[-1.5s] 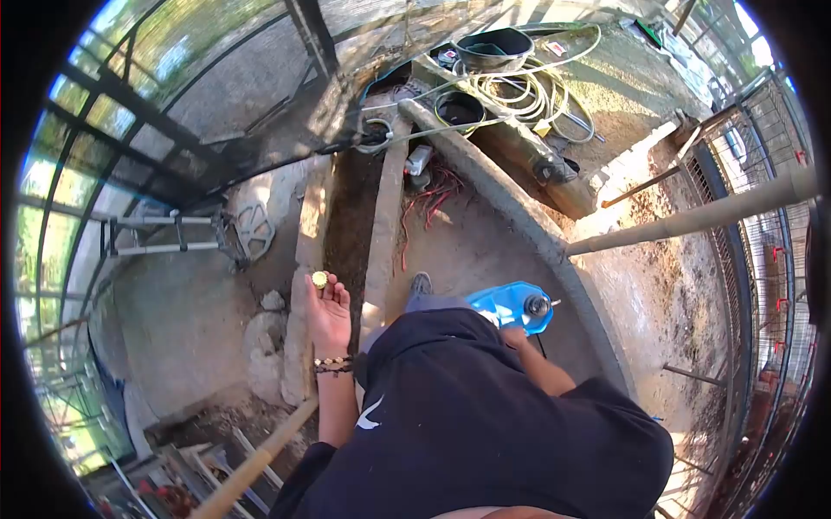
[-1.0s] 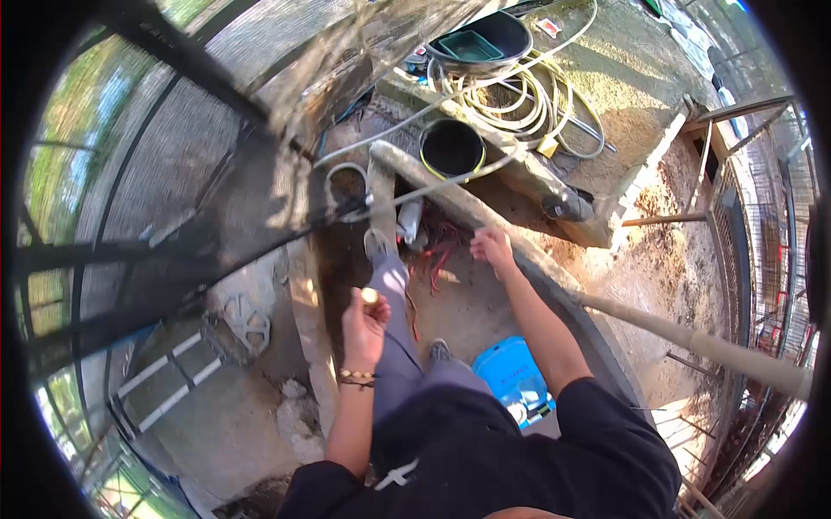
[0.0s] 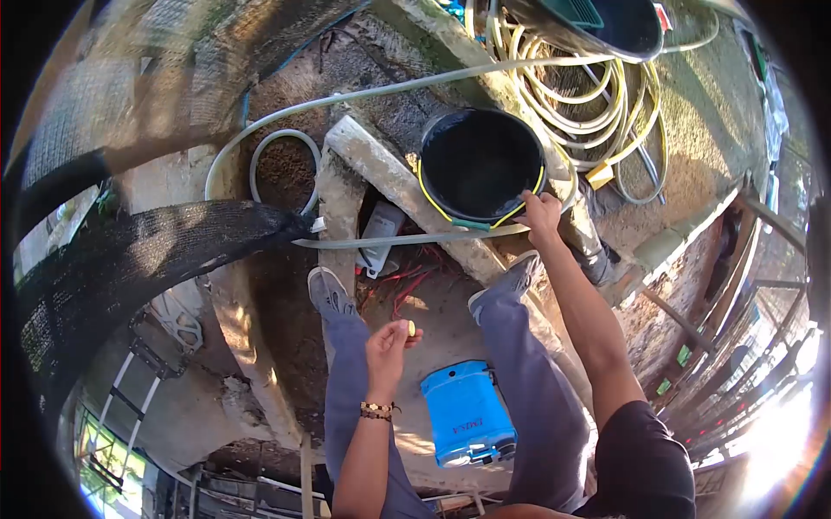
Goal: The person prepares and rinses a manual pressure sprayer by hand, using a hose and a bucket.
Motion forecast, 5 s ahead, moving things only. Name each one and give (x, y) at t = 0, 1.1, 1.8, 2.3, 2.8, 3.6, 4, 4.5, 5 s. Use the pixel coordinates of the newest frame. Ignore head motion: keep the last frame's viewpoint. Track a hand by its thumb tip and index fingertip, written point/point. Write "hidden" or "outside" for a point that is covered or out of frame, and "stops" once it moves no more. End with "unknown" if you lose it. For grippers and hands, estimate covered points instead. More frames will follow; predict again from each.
small yellow cap: (410, 328) (395, 321) (395, 316) (347, 301) (330, 271) (358, 421) hidden hidden hidden
black bucket with yellow handle: (480, 169) (466, 148) (475, 154) stops
left hand: (403, 323)/(413, 326) (385, 314)/(402, 320) (386, 310)/(401, 316) (332, 290)/(352, 301) (306, 269)/(336, 269) (351, 433)/(360, 417) (381, 341)/(389, 318) (410, 178)/(419, 175) (479, 70)/(478, 85)
right hand: (523, 192)/(526, 200) (426, 83)/(434, 89) (528, 208)/(529, 212) (514, 212)/(526, 223) (485, 3)/outside unknown

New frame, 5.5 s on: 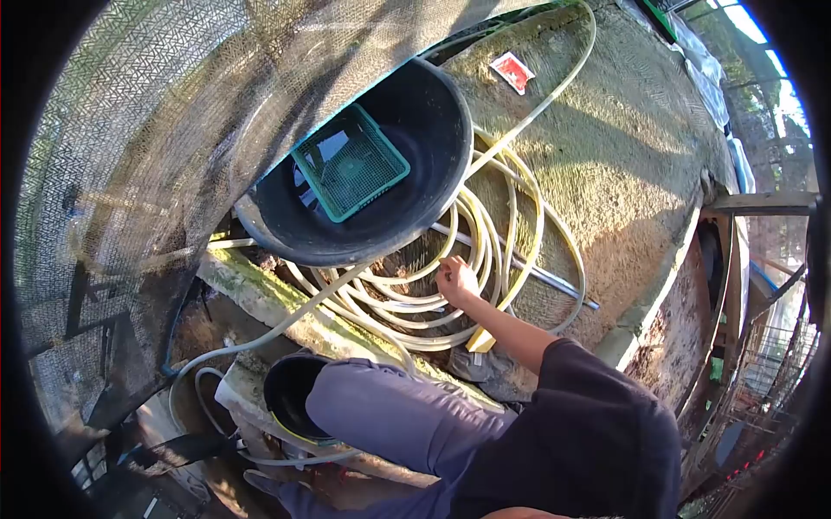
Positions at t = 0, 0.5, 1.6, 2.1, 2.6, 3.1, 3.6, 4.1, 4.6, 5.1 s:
small yellow cap: hidden hidden hidden hidden hidden (210, 505) (282, 507) (292, 491) (289, 462) (287, 429)
long pale yellow garden hose: (448, 285) (448, 285) (448, 285) (440, 297) (386, 330) (325, 364) (312, 358) (335, 371) (374, 363) (384, 360)
left hand: (249, 440)/(265, 434) (248, 438)/(261, 434) outside (138, 368)/(150, 363) unknown
right hand: (443, 274)/(445, 265) (458, 252)/(463, 235) (524, 190)/(522, 177) (524, 131)/(525, 130) unknown

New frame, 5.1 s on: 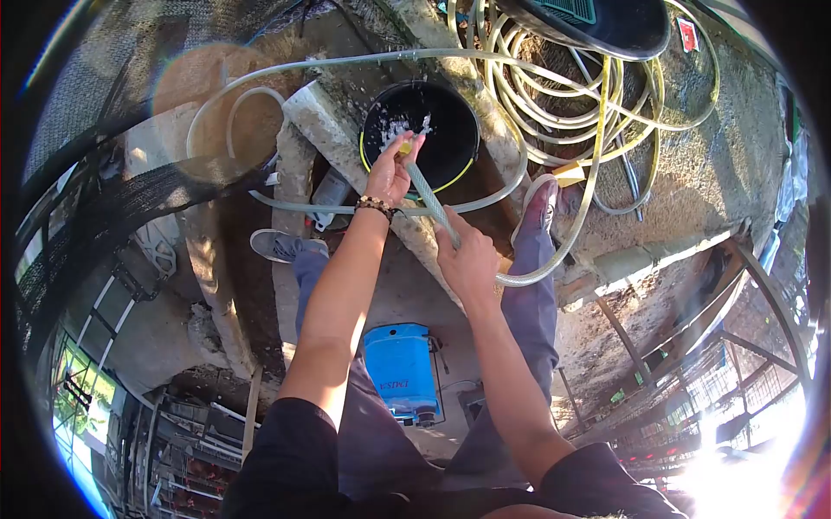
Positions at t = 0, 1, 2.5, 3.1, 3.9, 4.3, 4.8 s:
small yellow cap: (405, 148) hidden (380, 135) hidden hidden hidden (168, 336)
long pale yellow garden hose: (578, 123) (575, 106) (571, 98) (571, 104) (570, 113) (560, 101) (590, 126)
left hand: (399, 137)/(409, 135) (396, 135)/(401, 135) (391, 133)/(382, 125) (374, 130)/(380, 135) (366, 137)/(377, 143) (329, 166)/(333, 157) (184, 341)/(161, 323)
right hand: (442, 229)/(451, 209) (431, 198)/(441, 181) (433, 205)/(440, 180) (421, 209)/(427, 186) (423, 216)/(432, 206) (414, 155)/(429, 147) (168, 353)/(155, 312)

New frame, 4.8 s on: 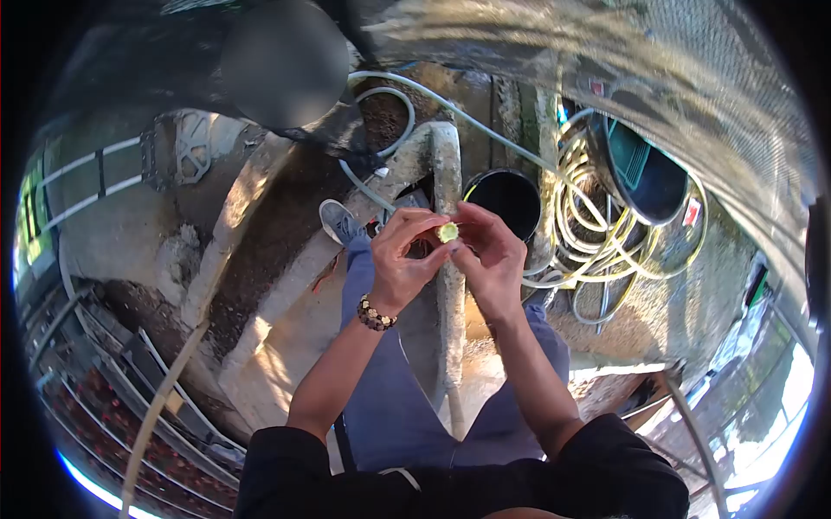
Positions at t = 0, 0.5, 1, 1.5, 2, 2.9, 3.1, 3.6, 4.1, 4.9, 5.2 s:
small yellow cap: (448, 232) (85, 426) hidden hidden hidden (111, 470) (136, 489) (188, 518) outside (295, 501) (323, 507)

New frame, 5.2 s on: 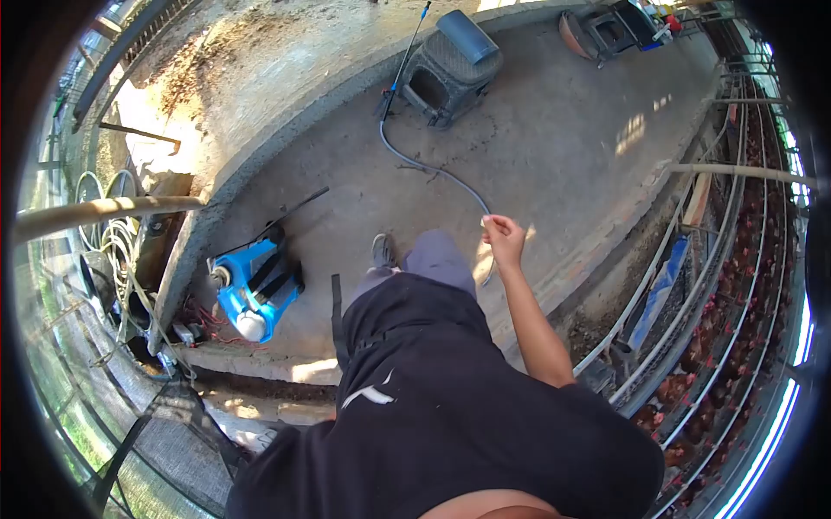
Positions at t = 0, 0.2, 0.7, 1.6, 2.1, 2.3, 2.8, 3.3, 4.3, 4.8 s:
small yellow cap: (487, 219) (486, 133) (462, 62) (459, 59) (457, 57) (457, 57) hidden hidden hidden hidden
spray wand with hose: (392, 91) (392, 91) (392, 91) (396, 95) (373, 91) (350, 109) (322, 183) (333, 262) (330, 286) (329, 270)
black nozzle tip: (428, 4) (428, 4) (428, 4) (427, 3) (373, 2) (334, 39) (344, 119) (335, 143) (306, 244) (293, 202)
left hand: (340, 290)/(343, 297) (351, 240)/(355, 248) (393, 241)/(398, 249) (397, 215)/(401, 220) (372, 235)/(373, 240) (328, 143)/(320, 148) (333, 91)/(340, 120) (362, 224)/(342, 225) (330, 256)/(332, 274) (317, 203)/(317, 221)
right hand: (485, 217)/(487, 216) (484, 131)/(490, 130) (459, 62)/(465, 59) (410, 24)/(419, 26) (370, 21)/(370, 27) (342, 49)/(339, 46) (363, 119)/(339, 103) (290, 259)/(282, 303) (314, 375)/(275, 372) (286, 322)/(218, 286)

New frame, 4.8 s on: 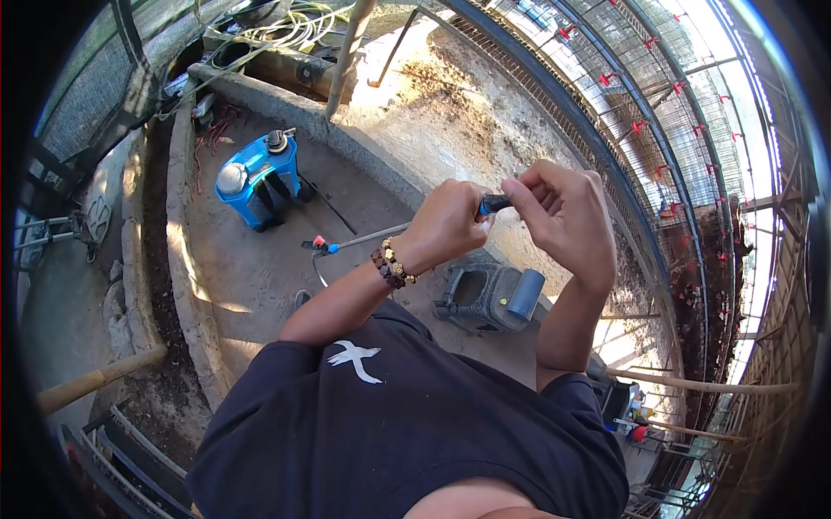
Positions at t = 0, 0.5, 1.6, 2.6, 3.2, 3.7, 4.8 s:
spray wand with hose: (353, 241) (352, 240) (348, 232) (341, 228) (362, 226) (393, 230) (449, 174)
black nozzle tip: (497, 202) (516, 197) (509, 192) (494, 177) (532, 197) (530, 210) (516, 206)
left hand: (488, 215)/(475, 216) (490, 217)/(478, 221) (481, 210)/(470, 212) (478, 198)/(457, 203) (467, 205)/(440, 213) (466, 224)/(443, 231) (473, 179)/(462, 143)
right hand: (511, 204)/(515, 174) (528, 207)/(525, 180) (497, 199)/(501, 184) (502, 176)/(497, 168) (539, 208)/(554, 185) (537, 218)/(537, 153) (517, 161)/(497, 171)

